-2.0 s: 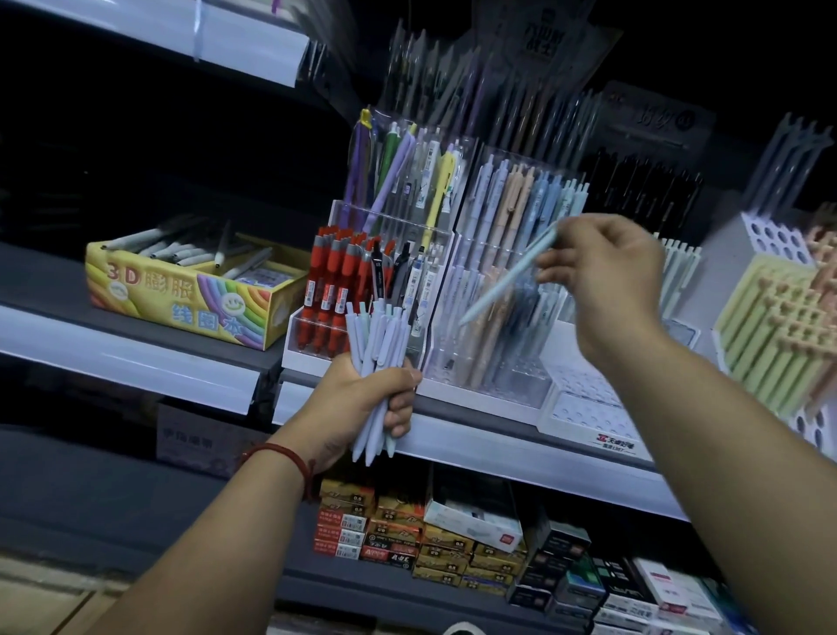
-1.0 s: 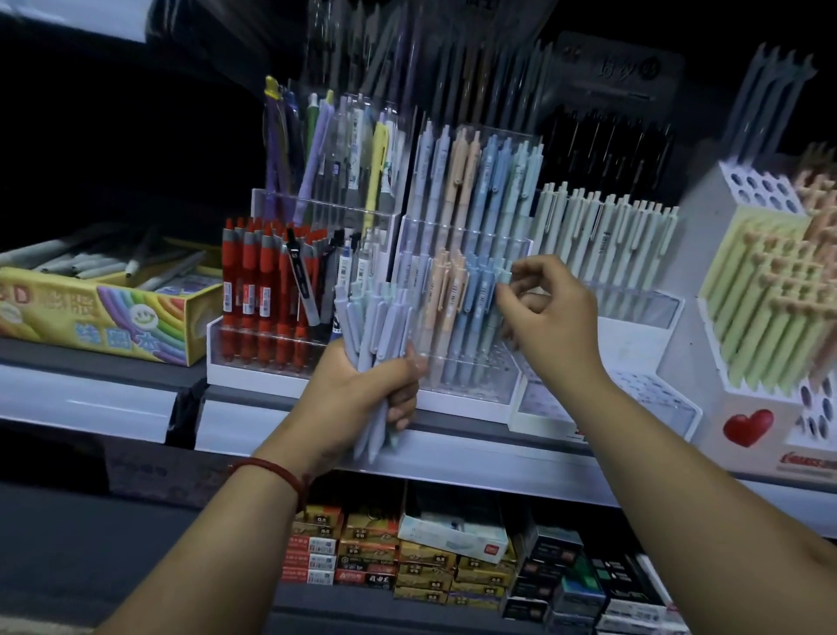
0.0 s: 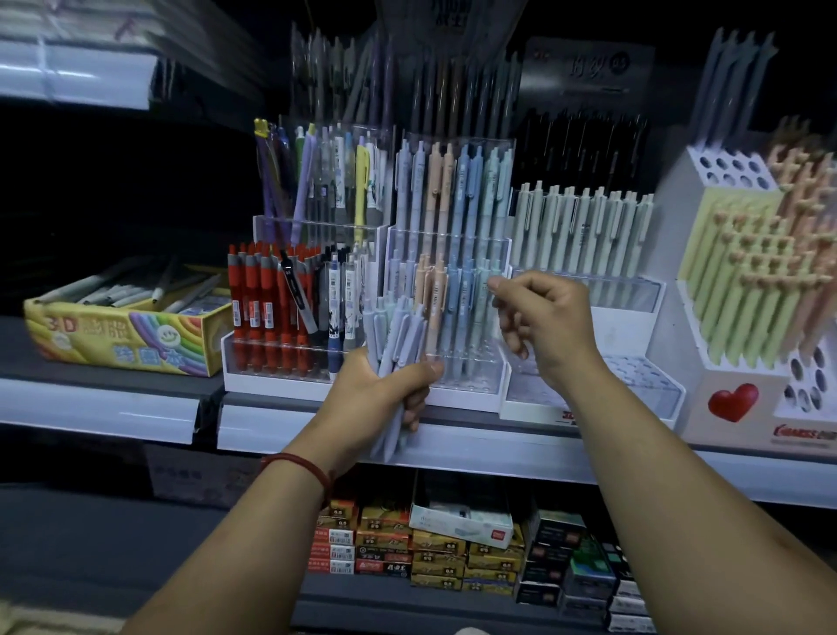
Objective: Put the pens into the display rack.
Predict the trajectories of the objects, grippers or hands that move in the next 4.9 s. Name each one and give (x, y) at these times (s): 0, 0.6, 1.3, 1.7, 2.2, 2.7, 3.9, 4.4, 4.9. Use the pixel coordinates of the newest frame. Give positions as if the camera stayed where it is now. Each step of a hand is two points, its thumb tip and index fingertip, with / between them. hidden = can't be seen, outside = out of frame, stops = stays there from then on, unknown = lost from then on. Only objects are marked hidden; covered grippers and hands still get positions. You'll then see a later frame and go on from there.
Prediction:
bundle of pastel pens: (392, 367) (443, 364) (420, 365) (417, 363) (415, 363) (401, 381) (346, 404) (343, 403) (355, 413)
mint green pen: hidden (464, 342) (535, 298) (499, 308) (487, 314) hidden hidden hidden hidden
mint green pen: hidden hidden hidden hidden hidden (418, 341) (494, 288) (480, 321) (468, 335)
left hand: (444, 365)/(422, 377) (480, 381)/(490, 370) (457, 367)/(456, 361) (456, 369)/(453, 361) (454, 369)/(453, 359) (438, 401)/(478, 382) (380, 390)/(385, 396) (377, 386)/(378, 394) (387, 406)/(394, 407)
right hand: (493, 283)/(499, 310) (475, 319)/(465, 312) (587, 250)/(576, 259) (512, 257)/(507, 271) (490, 261)/(495, 282) (443, 330)/(432, 319) (539, 227)/(528, 230) (497, 269)/(491, 282) (454, 309)/(472, 291)

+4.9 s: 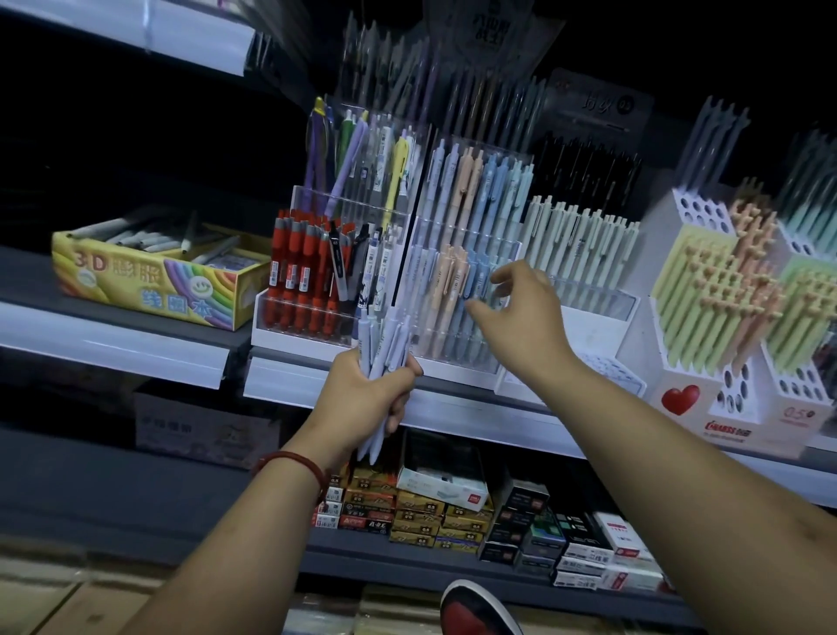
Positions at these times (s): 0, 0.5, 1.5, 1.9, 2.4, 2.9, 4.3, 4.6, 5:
bundle of pastel pens: (381, 376) (394, 388) (382, 392) (385, 394) (393, 398) (385, 384) (359, 392) (345, 400) (322, 404)
mint green pen: hidden (410, 361) (503, 312) (495, 316) hidden hidden hidden hidden hidden
mint green pen: hidden hidden hidden hidden (390, 371) (379, 349) (491, 311) stops
left hand: (409, 373)/(415, 374) (432, 413)/(450, 403) (414, 400)/(429, 393) (417, 403)/(430, 394) (423, 405)/(415, 407) (410, 403)/(420, 399) (384, 395)/(399, 387) (373, 398)/(386, 393) (351, 405)/(364, 400)
right hand: (474, 296)/(489, 283) (428, 342)/(408, 337) (527, 269)/(521, 277) (509, 279)/(513, 278) (398, 320)/(398, 336) (395, 315)/(396, 310) (506, 271)/(504, 277) stops

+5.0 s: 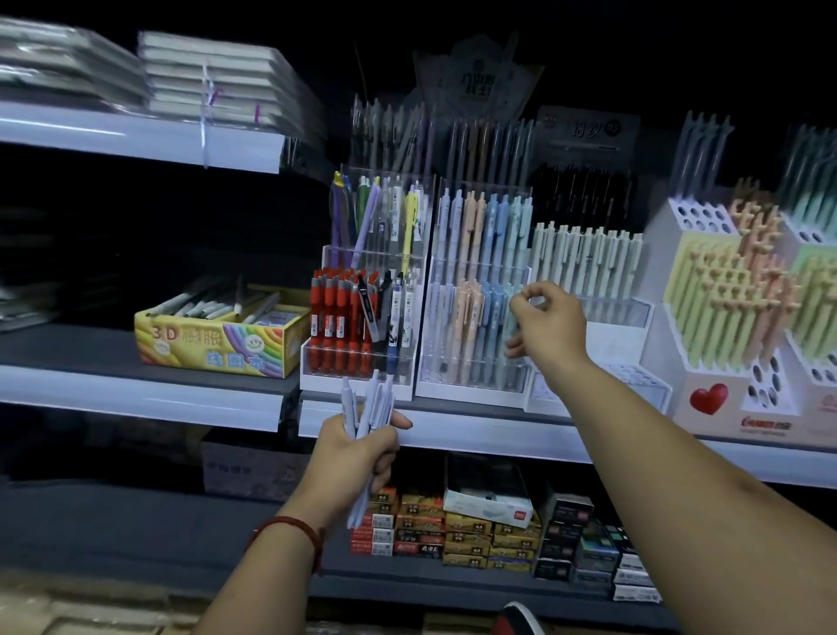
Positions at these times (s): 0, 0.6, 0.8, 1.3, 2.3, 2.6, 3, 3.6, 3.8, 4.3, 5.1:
bundle of pastel pens: (366, 436) (383, 423) (373, 413) (355, 417) (330, 408) (331, 409) (339, 409) (355, 407) (353, 410) (334, 414) (336, 411)
lavender pen: hidden hidden hidden (407, 335) (427, 309) (425, 318) (423, 322) hidden hidden hidden hidden
lavender pen: hidden hidden hidden hidden hidden hidden hidden (365, 387) (384, 344) (446, 301) (439, 318)
left hand: (392, 435)/(403, 429) (416, 406)/(424, 392) (407, 392)/(418, 383) (395, 391)/(399, 401) (361, 381)/(364, 380) (362, 383)/(365, 383) (372, 388)/(376, 391) (393, 392)/(396, 394) (389, 398)/(396, 393) (358, 390)/(371, 395) (355, 386)/(370, 388)
right hand: (517, 300)/(516, 305) (517, 290)/(527, 300) (431, 333)/(433, 336) (429, 288)/(424, 295) (441, 278)/(448, 283) (443, 281)/(441, 286) (424, 293)/(424, 261) (371, 370)/(373, 374) (406, 303)/(406, 309) (458, 255)/(462, 275) (460, 284)/(457, 287)

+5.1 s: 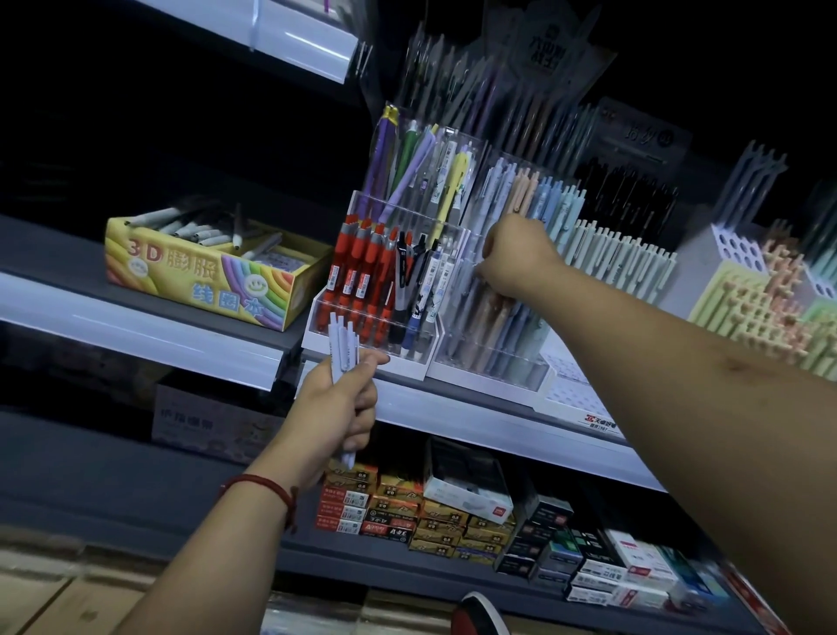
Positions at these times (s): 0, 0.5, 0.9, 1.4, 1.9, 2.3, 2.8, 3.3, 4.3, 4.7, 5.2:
bundle of pastel pens: (345, 380) (384, 378) (386, 375) (376, 382) (368, 383) (373, 386) (384, 382) hidden hidden hidden hidden
lavender pen: hidden (401, 353) (456, 314) (478, 289) (464, 300) (460, 310) hidden hidden hidden hidden hidden
lavender pen: hidden hidden hidden hidden hidden hidden (395, 358) (476, 287) (471, 305) (469, 305) hidden
left hand: (372, 356)/(386, 361) (424, 369)/(428, 378) (425, 360)/(448, 358) (410, 373)/(434, 368) (400, 374)/(426, 368) (405, 375)/(431, 372) (425, 376)/(408, 396) (401, 375)/(421, 364) (402, 379)/(421, 369) (406, 376)/(424, 367) (410, 382)/(413, 390)
right hand: (497, 266)/(497, 269) (418, 326)/(424, 328) (499, 267)/(497, 271) (503, 244)/(504, 257) (481, 256)/(485, 272) (465, 269)/(480, 280) (407, 340)/(407, 339) (515, 238)/(517, 247) (493, 267)/(505, 264) (493, 271)/(491, 271) (394, 353)/(404, 355)

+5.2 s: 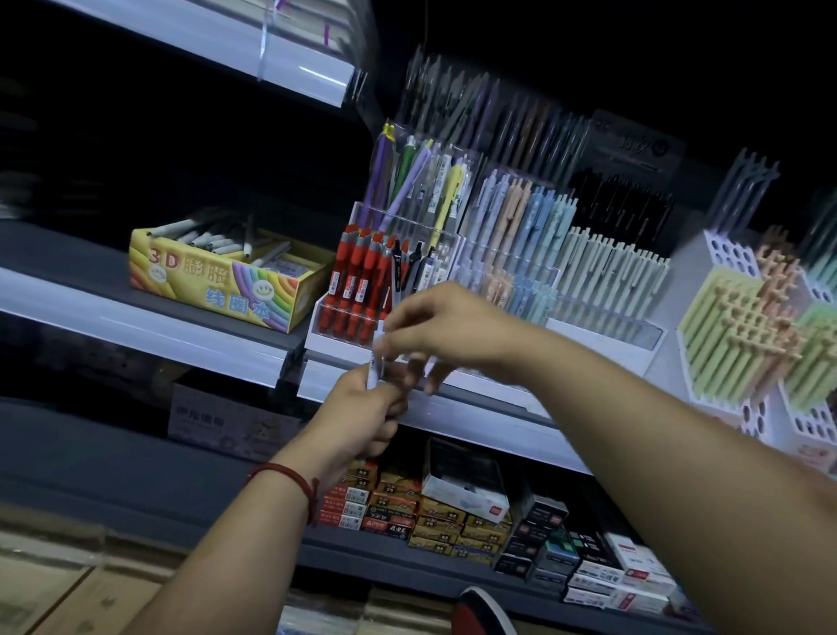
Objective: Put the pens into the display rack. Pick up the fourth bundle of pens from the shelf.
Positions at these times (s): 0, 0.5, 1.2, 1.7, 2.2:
lavender pen: (375, 371) (477, 290) (457, 316) hidden hidden
left hand: (404, 380)/(405, 388) (396, 391)/(401, 382) (388, 396)/(396, 390) (319, 412)/(327, 399) (166, 244)/(169, 231)
right hand: (386, 352)/(396, 354) (507, 254)/(504, 258) (473, 284)/(479, 301) (464, 302)/(475, 319) (245, 241)/(249, 236)

